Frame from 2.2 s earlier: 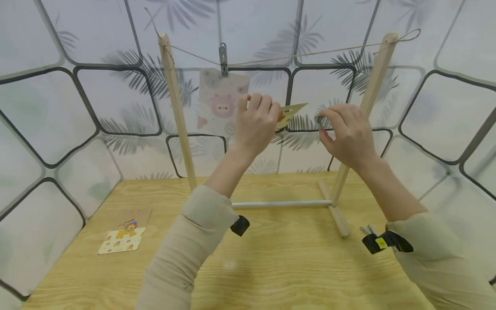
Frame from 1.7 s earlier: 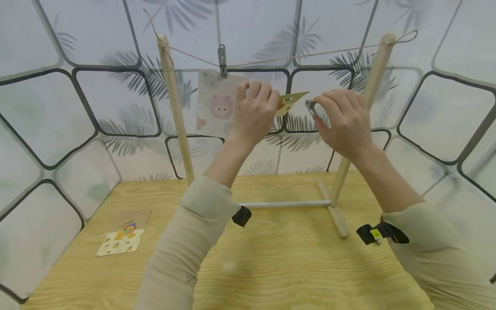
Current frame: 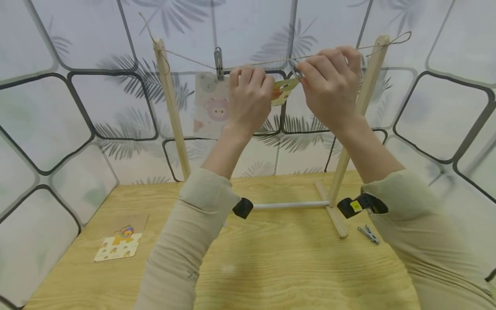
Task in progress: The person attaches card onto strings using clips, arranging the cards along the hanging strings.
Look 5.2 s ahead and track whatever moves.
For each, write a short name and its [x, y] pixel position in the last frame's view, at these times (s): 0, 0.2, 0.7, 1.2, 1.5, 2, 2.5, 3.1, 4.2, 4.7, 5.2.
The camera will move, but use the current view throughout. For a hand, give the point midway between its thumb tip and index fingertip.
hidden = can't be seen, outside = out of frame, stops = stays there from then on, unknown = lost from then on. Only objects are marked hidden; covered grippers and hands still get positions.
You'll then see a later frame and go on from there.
green card with a bear: [279, 90] [280, 91] [279, 91] [280, 89] [280, 90] [275, 81] [276, 82] [275, 106] stops
gray clothespin clip: [295, 68] [295, 67] [291, 67] [295, 66] [291, 66] [290, 69] [283, 72] [278, 62] stops
left hand: [264, 81] [264, 81] [263, 81] [264, 78] [264, 79] [260, 76] [261, 75] [259, 75] [252, 98] [244, 99] [231, 118]
right hand: [301, 65] [299, 64] [296, 65] [296, 58] [292, 62] [289, 66] [283, 68] [282, 69] [290, 90] [296, 110] [311, 124]

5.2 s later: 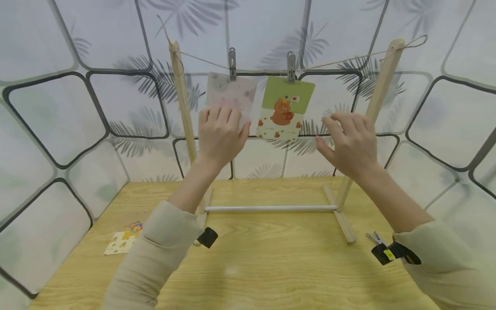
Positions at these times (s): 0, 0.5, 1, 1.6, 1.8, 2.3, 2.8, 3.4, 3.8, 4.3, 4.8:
tan and cream cartoon card: [127, 234] [127, 234] [127, 234] [127, 234] [127, 234] [127, 234] [127, 234] [127, 234] [127, 234] [136, 229] [135, 229]
gray clothespin clip: [375, 239] [375, 239] [375, 239] [375, 239] [375, 239] [375, 239] [375, 239] [365, 231] [364, 232] [365, 233] hidden
left hand: [242, 119] [214, 140] [187, 157] [160, 183] [153, 189] [142, 201] [141, 207] [143, 210] [144, 214] [146, 216] [140, 213]
right hand: [322, 126] [340, 140] [361, 164] [376, 193] [375, 198] [372, 216] [368, 229] [366, 237] [367, 239] [366, 240] [365, 229]

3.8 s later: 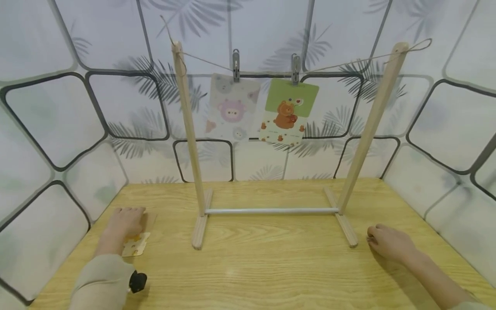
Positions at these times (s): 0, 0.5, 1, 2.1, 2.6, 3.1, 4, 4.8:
tan and cream cartoon card: [143, 236] [144, 238] [143, 237] [151, 229] [158, 224] [168, 217] [193, 207] hidden
gray clothespin clip: [370, 237] [370, 237] hidden hidden hidden [367, 221] [363, 218] [358, 214]
left hand: [143, 217] [145, 219] [140, 216] [142, 204] [145, 203] [150, 197] [154, 194] [165, 198]
right hand: [369, 242] [369, 243] [367, 231] [369, 223] [367, 219] [362, 217] [356, 215] [351, 212]

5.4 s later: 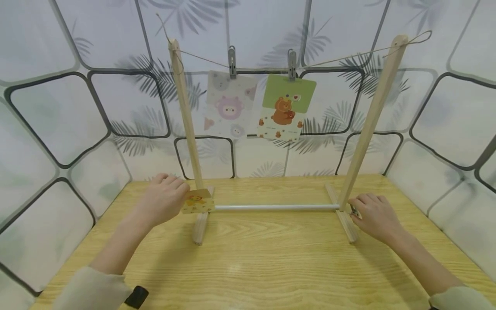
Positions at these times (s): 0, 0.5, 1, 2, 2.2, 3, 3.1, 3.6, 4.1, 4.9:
tan and cream cartoon card: [198, 201] [221, 201] [240, 198] [274, 196] [280, 193] [302, 191] [305, 190] [318, 190] [320, 179] [336, 159]
gray clothespin clip: [354, 210] [354, 209] [352, 207] [347, 207] [347, 206] [346, 204] [346, 203] [347, 202] [348, 198] [356, 178]
left hand: [185, 193] [209, 191] [230, 188] [260, 187] [267, 185] [286, 182] [289, 183] [299, 178] [301, 169] [315, 148]
right hand: [350, 210] [349, 208] [348, 207] [342, 204] [343, 203] [342, 202] [342, 202] [344, 200] [345, 196] [355, 177]

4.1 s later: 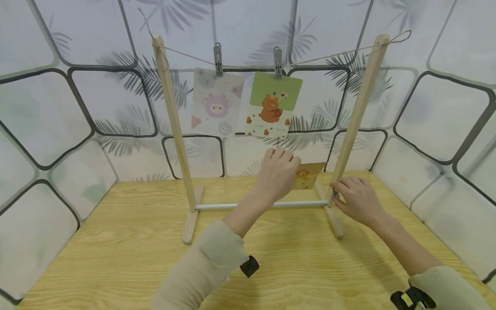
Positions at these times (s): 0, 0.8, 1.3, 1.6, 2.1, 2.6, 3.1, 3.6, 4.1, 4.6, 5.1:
tan and cream cartoon card: [308, 176] [323, 156] [328, 138] [332, 133] [334, 119] [334, 105] [333, 98] [334, 92] [335, 90] [337, 82] [335, 69]
gray clothespin clip: [336, 194] [342, 174] [348, 164] [349, 159] [356, 144] [359, 114] [359, 83] [360, 57] [357, 56] [352, 56] [349, 60]
left hand: [289, 167] [302, 146] [309, 126] [311, 119] [313, 105] [313, 90] [315, 86] [315, 81] [316, 79] [319, 73] [318, 66]
right hand: [332, 192] [341, 174] [347, 163] [349, 157] [357, 142] [365, 111] [366, 80] [367, 52] [362, 48] [356, 49] [353, 54]

